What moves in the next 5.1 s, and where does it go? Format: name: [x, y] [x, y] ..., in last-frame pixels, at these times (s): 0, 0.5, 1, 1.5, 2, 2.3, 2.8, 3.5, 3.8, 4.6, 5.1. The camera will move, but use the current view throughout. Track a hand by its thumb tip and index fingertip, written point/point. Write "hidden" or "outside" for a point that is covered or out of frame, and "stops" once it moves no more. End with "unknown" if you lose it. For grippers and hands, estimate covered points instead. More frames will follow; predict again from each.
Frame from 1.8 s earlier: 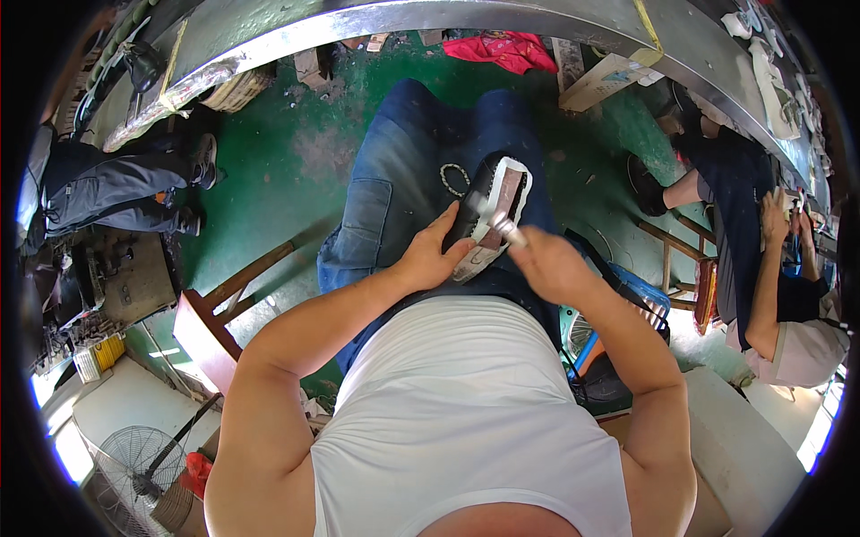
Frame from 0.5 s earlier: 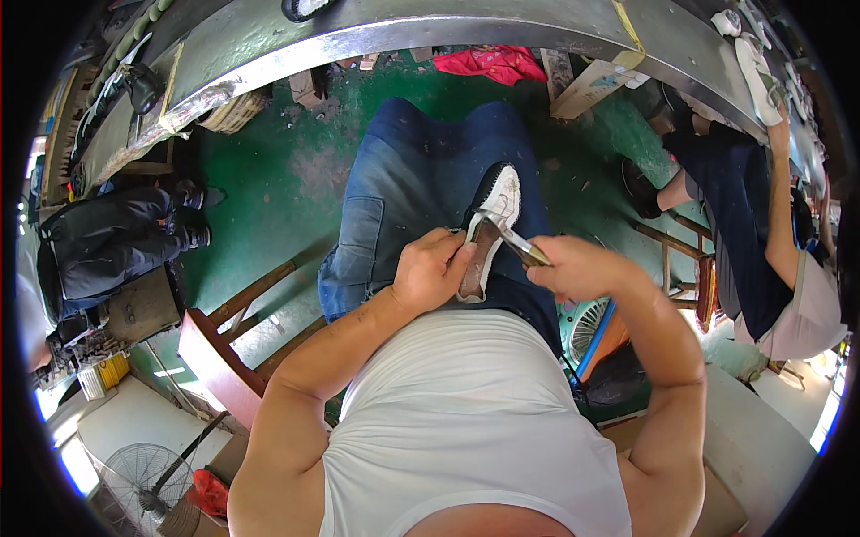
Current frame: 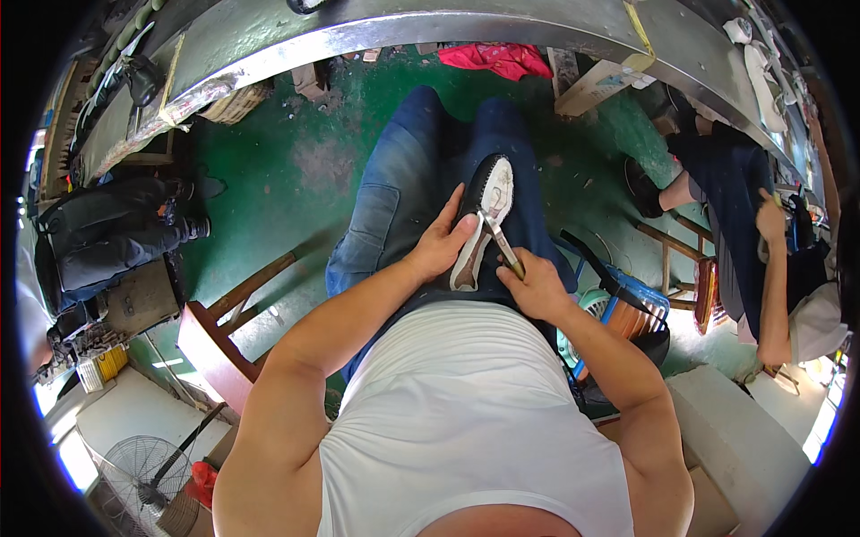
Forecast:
metal lasting pliers: [504, 246] [504, 239] [521, 208] [495, 228] [571, 141] [682, 23] [671, 27] [675, 27] [661, 102] [497, 202] [483, 188]
black shoe on a last with white edging: [481, 222] [481, 222] [487, 225] [482, 228] [471, 219] outside outside outside hidden hidden hidden
black shoe on a last with white edging: [306, 4] [306, 4] [306, 4] [306, 4] [306, 4] [306, 4] [309, 16] [313, 33] [449, 213] stops
left hand: [470, 215]/[463, 190] [475, 220]/[479, 184] [484, 228]/[478, 186] [471, 263]/[454, 208] [452, 248]/[449, 198] [458, 7]/outside outside outside [457, 177]/[439, 128] [455, 173]/[450, 137] [450, 165]/[453, 136]
right hand: [504, 270]/[513, 265] [499, 260]/[494, 266] [518, 207]/[522, 227] [505, 247]/[521, 243] [579, 176]/[588, 164] [680, 39]/[693, 45] [673, 36]/[688, 42] [675, 38]/[691, 42] [648, 104]/[639, 107] [496, 232]/[484, 231] [482, 211]/[491, 208]

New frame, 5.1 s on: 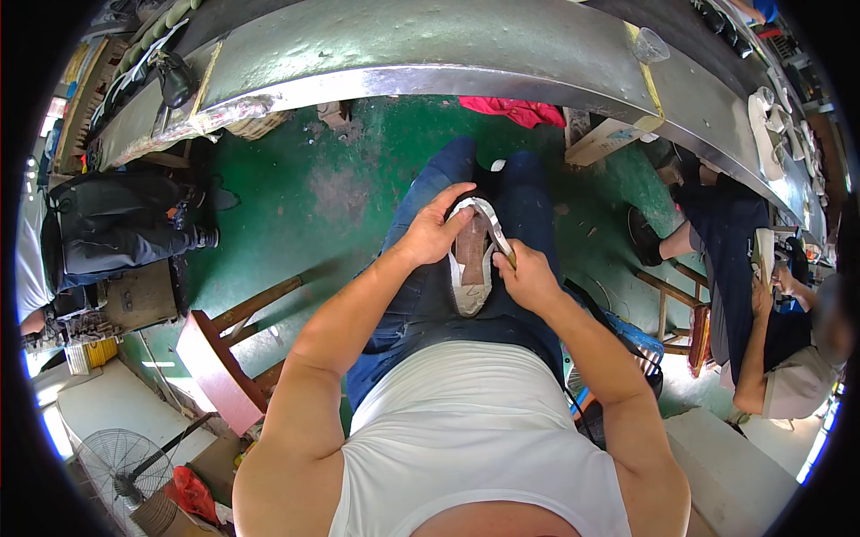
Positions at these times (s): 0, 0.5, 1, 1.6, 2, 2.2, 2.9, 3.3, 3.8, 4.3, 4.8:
metal lasting pliers: [499, 236] [493, 255] [538, 267] [534, 227] [548, 279] [521, 283] [511, 272] [529, 267] [518, 235] [500, 268] [488, 290]
black shoe on a last with white edging: [470, 255] [469, 259] [482, 318] [491, 259] [503, 259] [507, 259] [492, 253] [509, 251] [499, 254] stops
left hand: [471, 213]/[475, 185] [475, 210]/[475, 190] [484, 345]/[491, 277] [469, 264]/[487, 250] [489, 297]/[485, 243] [489, 298]/[482, 245] [463, 239]/[465, 235] [488, 265]/[496, 233] [487, 277]/[496, 242] [479, 282]/[470, 241] [478, 310]/[474, 239]
right hand: [497, 258]/[505, 255] [509, 291]/[517, 280] [508, 309]/[518, 275] [517, 265]/[529, 240] [553, 302]/[561, 298] [545, 297]/[548, 280] [525, 297]/[533, 283] [536, 290]/[545, 279] [522, 253]/[536, 257] [509, 288]/[521, 286] [495, 308]/[511, 302]

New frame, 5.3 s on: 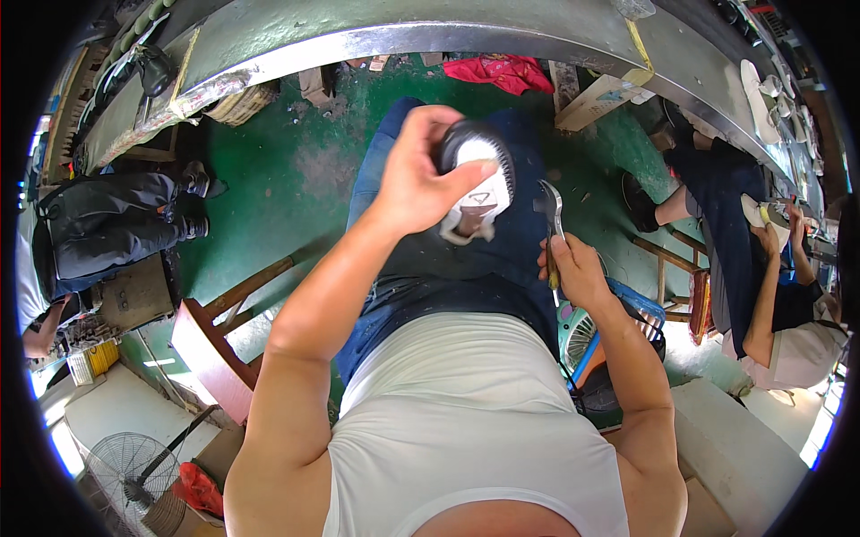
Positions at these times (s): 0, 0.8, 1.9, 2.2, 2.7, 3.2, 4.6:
metal lasting pliers: [554, 235] [517, 243] [519, 244] [533, 192] [513, 204] [501, 260] [519, 187]
black shoe on a last with white edging: [473, 177] [485, 224] stops
left hand: [487, 169]/[464, 126] [472, 214]/[460, 222] [492, 202]/[481, 188] [499, 206]/[475, 192] [499, 212]/[478, 197] [507, 206]/[469, 191] [483, 264]/[453, 196]
right hand: [553, 238]/[544, 249] [520, 269]/[517, 268] [520, 258]/[512, 263] [533, 221]/[538, 233] [523, 223]/[537, 226] [526, 280]/[524, 252] [525, 211]/[530, 224]

